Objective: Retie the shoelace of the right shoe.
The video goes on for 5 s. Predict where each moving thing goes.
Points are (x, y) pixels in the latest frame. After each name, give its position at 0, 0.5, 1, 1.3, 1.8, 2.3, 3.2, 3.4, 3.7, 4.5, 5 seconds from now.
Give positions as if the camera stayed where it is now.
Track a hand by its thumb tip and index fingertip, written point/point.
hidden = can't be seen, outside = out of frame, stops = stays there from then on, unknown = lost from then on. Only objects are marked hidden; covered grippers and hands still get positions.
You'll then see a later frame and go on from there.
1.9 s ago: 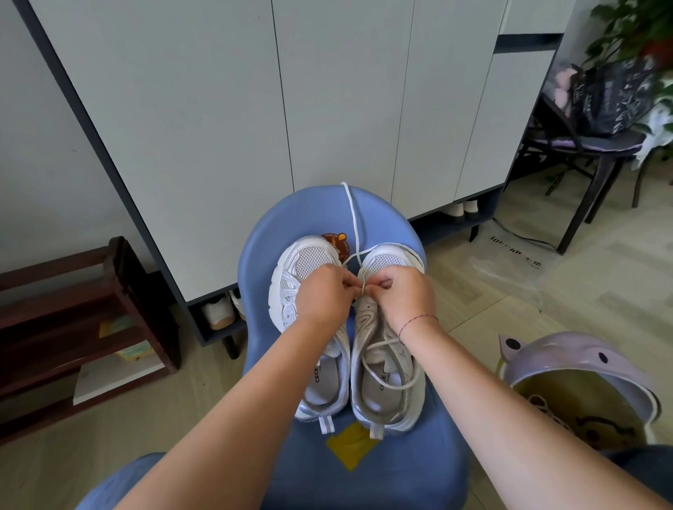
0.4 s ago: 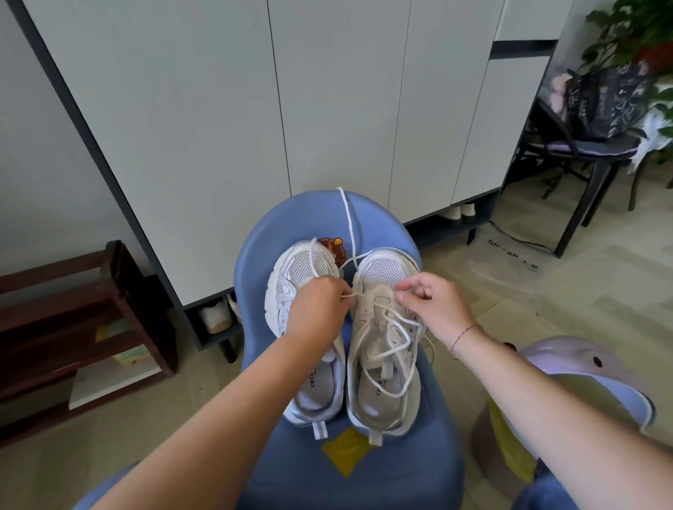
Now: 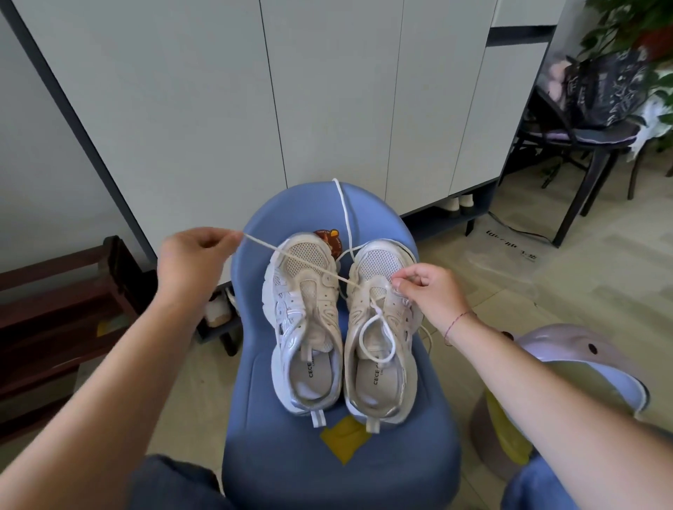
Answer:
white shoelace: (352, 284) (360, 289) (353, 282) (353, 284) (346, 281) (346, 282) (346, 311) (346, 327) (422, 352) (381, 415) (360, 359)
left hand: (240, 227)/(242, 235) (352, 289)/(351, 285) (321, 261)/(316, 241) (350, 283)/(346, 290) (327, 270)/(328, 251) (307, 271)/(311, 281) (333, 369)/(328, 381) (340, 390)/(323, 409) (360, 421)/(368, 430) (352, 354)/(353, 366) (375, 299)/(359, 289)
right hand: (394, 281)/(390, 278) (394, 283)/(391, 278) (392, 284)/(391, 280) (395, 284)/(392, 279) (394, 282)/(390, 279) (395, 282)/(390, 279) (403, 338)/(407, 333) (412, 351)/(416, 363) (422, 391)/(417, 412) (403, 383)/(388, 395) (402, 290)/(410, 291)

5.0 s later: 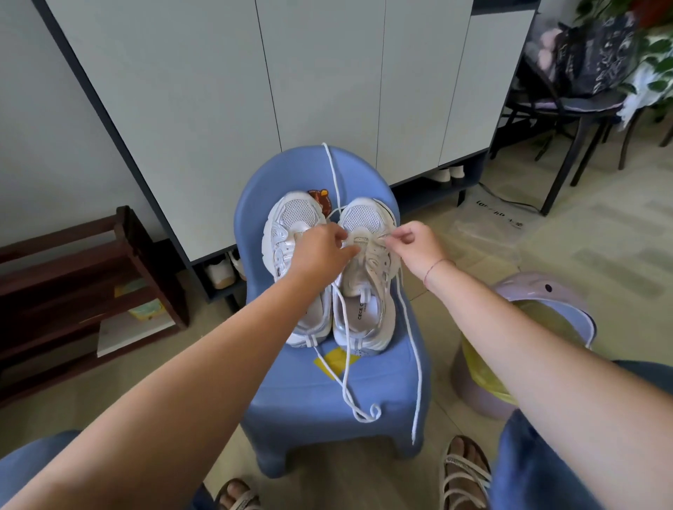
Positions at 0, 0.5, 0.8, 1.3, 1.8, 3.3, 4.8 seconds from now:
white shoelace: (345, 294) (342, 304) (339, 298) (333, 281) (333, 278) (333, 296) (368, 338)
left hand: (357, 243)/(344, 237) (349, 244)/(343, 245) (362, 238)/(346, 237) (375, 200)/(360, 191) (386, 205)/(377, 194) (378, 204)/(370, 191) (347, 338)/(354, 352)
right hand: (381, 236)/(388, 238) (374, 239)/(381, 238) (380, 235)/(380, 237) (384, 239)/(383, 242) (386, 241)/(389, 246) (388, 248)/(395, 260) (388, 349)/(376, 344)

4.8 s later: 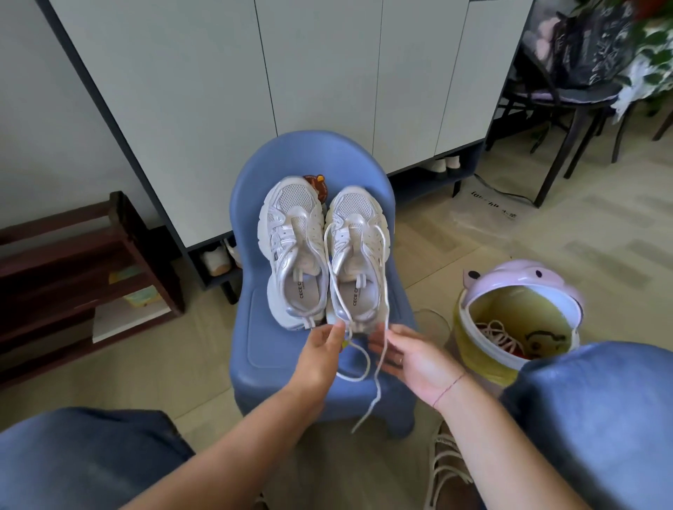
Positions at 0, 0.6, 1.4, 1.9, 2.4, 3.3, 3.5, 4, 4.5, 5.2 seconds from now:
white shoelace: (363, 321) (356, 340) (358, 361) (358, 345) (357, 306) (374, 294) (367, 276) (349, 262) (351, 273) (338, 254)
left hand: (342, 320)/(349, 334) (371, 317)/(390, 334) (367, 411)/(382, 423) (355, 385)/(341, 395) (318, 230)/(330, 231) (355, 278)/(347, 266) (380, 288)/(379, 291) (335, 293)/(350, 309) (323, 230)/(343, 231) (344, 242)/(354, 244)
right hand: (382, 331)/(370, 326) (348, 428)/(349, 437) (370, 388)/(360, 384) (371, 360)/(369, 362) (390, 245)/(387, 251) (362, 313)/(353, 314) (382, 247)/(372, 245) (382, 225)/(383, 228) (350, 281)/(344, 301) (349, 246)/(343, 265)

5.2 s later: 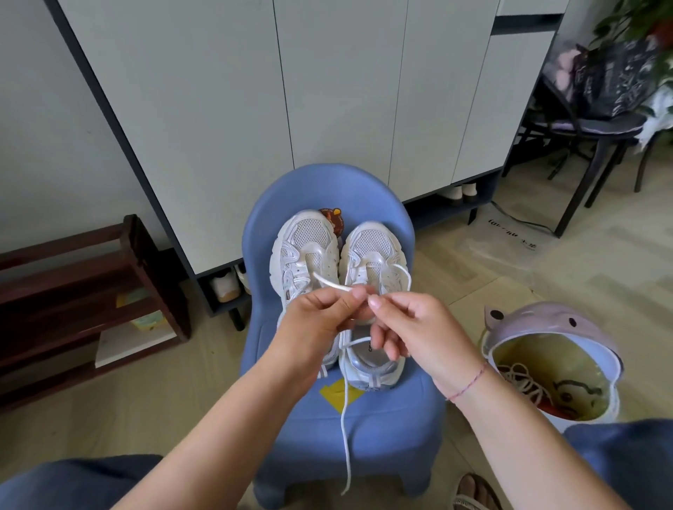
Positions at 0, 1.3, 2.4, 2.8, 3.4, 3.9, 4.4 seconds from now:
white shoelace: (357, 305) (344, 261) (344, 263) (347, 265) (345, 264) (368, 275) (379, 282)
left hand: (365, 293)/(375, 294) (344, 260)/(344, 258) (352, 263)/(354, 261) (358, 267)/(354, 260) (375, 290)/(355, 291) (363, 288)/(357, 301) (359, 284)/(355, 300)
right hand: (370, 296)/(363, 318) (363, 274)/(369, 285) (365, 287)/(366, 275) (368, 277)/(362, 274) (371, 275)/(366, 275) (429, 281)/(421, 280) (436, 289)/(449, 284)

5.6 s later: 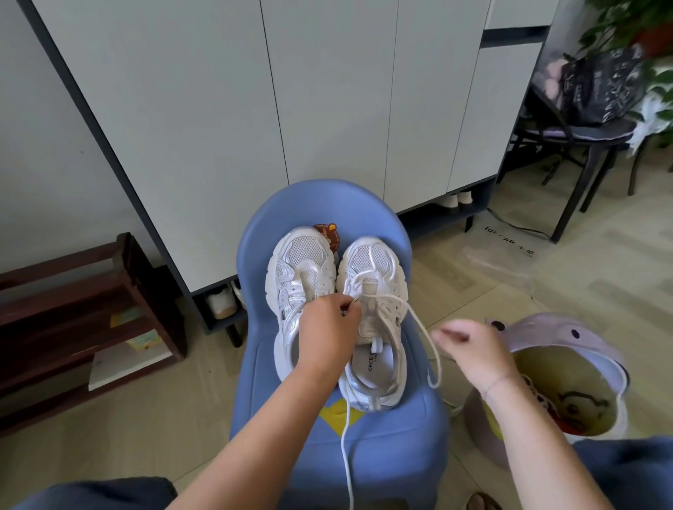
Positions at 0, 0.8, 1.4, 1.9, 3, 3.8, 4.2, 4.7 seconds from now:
white shoelace: (389, 298) (380, 316) (382, 350) (370, 360) (372, 394) (386, 287) (379, 284) (377, 284)
left hand: (350, 303)/(347, 323) (349, 300)/(347, 319) (354, 301)/(349, 318) (341, 366)/(348, 376) (366, 334)/(374, 344) (379, 293)/(379, 294) (367, 292)/(376, 296) (373, 292)/(385, 295)
right hand: (432, 330)/(430, 328) (403, 335)/(405, 350) (413, 443)/(423, 452) (386, 362)/(380, 382) (354, 463)/(356, 472) (408, 283)/(405, 283) (397, 284)/(394, 284) (395, 293)/(395, 292)

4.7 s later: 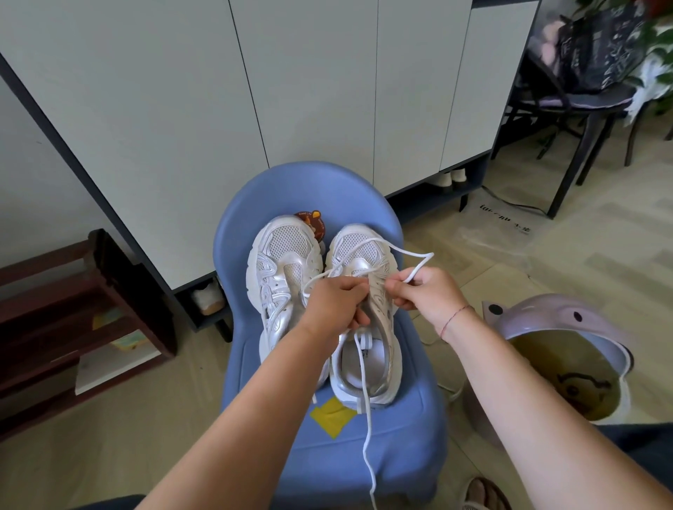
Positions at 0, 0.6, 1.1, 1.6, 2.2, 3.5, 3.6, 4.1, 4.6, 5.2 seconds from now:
white shoelace: (366, 276) (366, 274) (363, 277) (366, 278) (366, 280) (366, 282) (367, 282) (353, 285) (352, 296) (359, 288)
left hand: (362, 284)/(375, 287) (357, 290)/(380, 278) (363, 288)/(382, 280) (366, 284)/(379, 295) (349, 270)/(361, 285) (368, 282)/(368, 279) (368, 286)/(366, 296) (290, 289)/(298, 296) (335, 294)/(327, 277) (347, 277)/(345, 287)
right hand: (386, 283)/(385, 283) (384, 275)/(386, 285) (379, 281)/(382, 279) (372, 298)/(382, 283) (388, 303)/(390, 313) (386, 296)/(386, 315) (390, 295)/(397, 321) (395, 298)/(405, 327) stops

